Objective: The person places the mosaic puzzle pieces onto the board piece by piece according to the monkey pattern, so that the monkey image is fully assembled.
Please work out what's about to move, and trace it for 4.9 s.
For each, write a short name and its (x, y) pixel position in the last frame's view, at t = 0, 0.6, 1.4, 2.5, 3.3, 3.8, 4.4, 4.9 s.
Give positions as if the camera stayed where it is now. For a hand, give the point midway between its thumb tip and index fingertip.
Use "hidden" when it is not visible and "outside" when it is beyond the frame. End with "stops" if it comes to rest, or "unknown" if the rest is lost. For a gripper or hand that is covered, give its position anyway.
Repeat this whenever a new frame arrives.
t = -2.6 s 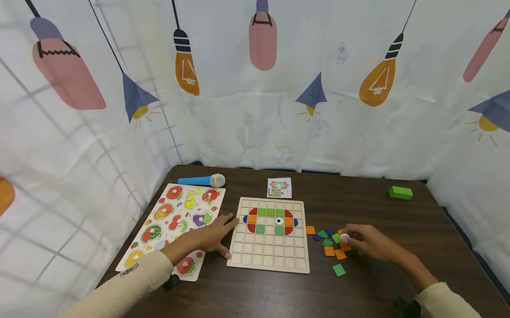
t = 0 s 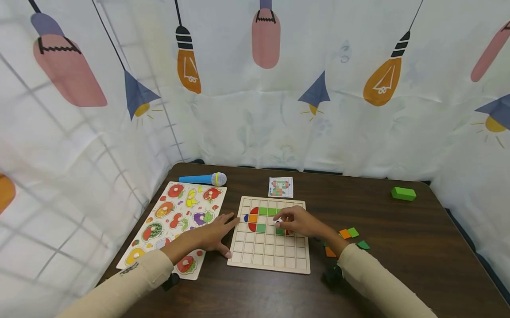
white eye tile: (278, 221) (267, 219) (262, 219) stops
right hand: (267, 226) (256, 222) (253, 221) (253, 222) (253, 220) (285, 213) (308, 232) (302, 232)

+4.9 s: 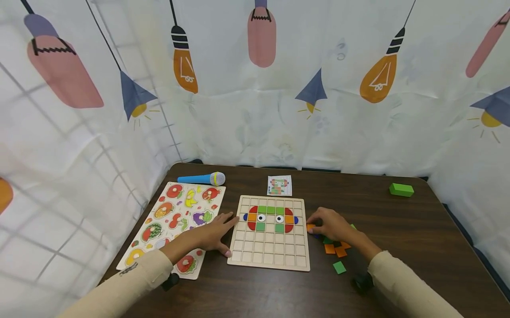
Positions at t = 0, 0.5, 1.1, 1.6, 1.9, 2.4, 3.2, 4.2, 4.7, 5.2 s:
orange square tile: (311, 228) (311, 228) (310, 221) (296, 227) (285, 229) (270, 238) (259, 235) stops
right hand: (301, 230) (301, 230) (297, 224) (283, 232) (273, 234) (261, 243) (251, 241) (259, 236) (296, 233) (319, 251)

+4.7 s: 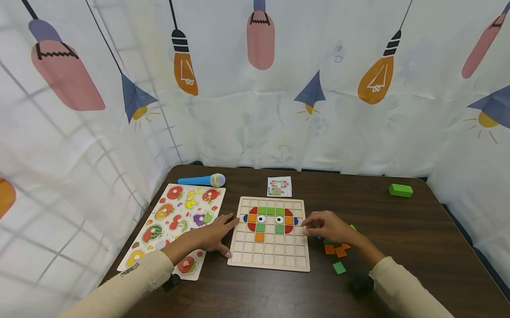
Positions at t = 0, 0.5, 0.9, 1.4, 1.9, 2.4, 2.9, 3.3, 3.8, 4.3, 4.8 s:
orange square tile: (330, 250) (330, 250) (329, 249) (329, 249) (318, 241) (296, 240) (277, 237) (270, 237) stops
right hand: (296, 234) (319, 251) (320, 253) (319, 253) (306, 247) (284, 247) (267, 242) (261, 242) stops

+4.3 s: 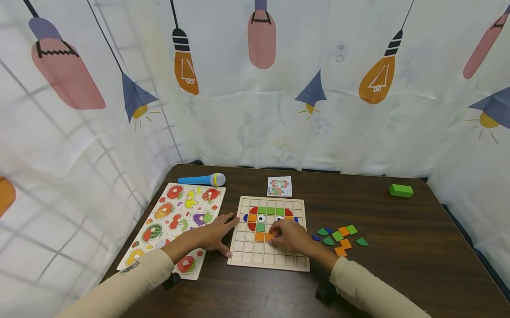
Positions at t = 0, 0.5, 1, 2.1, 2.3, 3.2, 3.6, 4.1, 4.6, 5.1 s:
orange square tile: (343, 231) (343, 231) hidden (344, 231) (344, 231) (337, 223) (319, 227) (291, 236) (274, 247) (268, 247)
right hand: (262, 241) (263, 238) (291, 230) (336, 235) (336, 234) (326, 226) (308, 231) (283, 239) (265, 252) (261, 253)

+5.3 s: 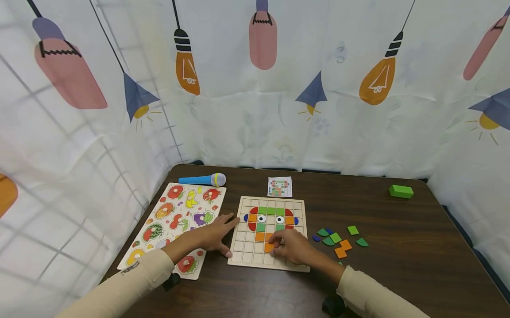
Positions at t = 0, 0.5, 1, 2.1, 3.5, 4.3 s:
orange square tile: (340, 253) (340, 253) hidden (340, 253) (314, 245) (282, 254)
right hand: (262, 253) (262, 252) (281, 248) (330, 256) (301, 252) (271, 258)

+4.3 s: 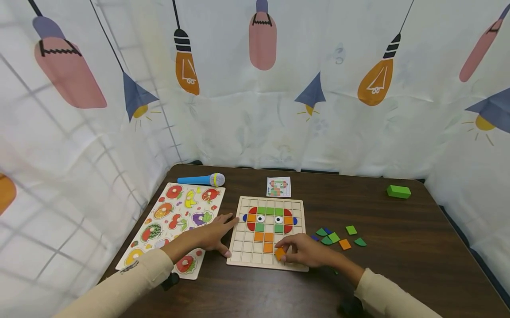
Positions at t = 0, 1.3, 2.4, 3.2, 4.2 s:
orange square tile: (280, 254) (267, 259) stops
right hand: (270, 258) (260, 264) (276, 253) (328, 260) (328, 273)

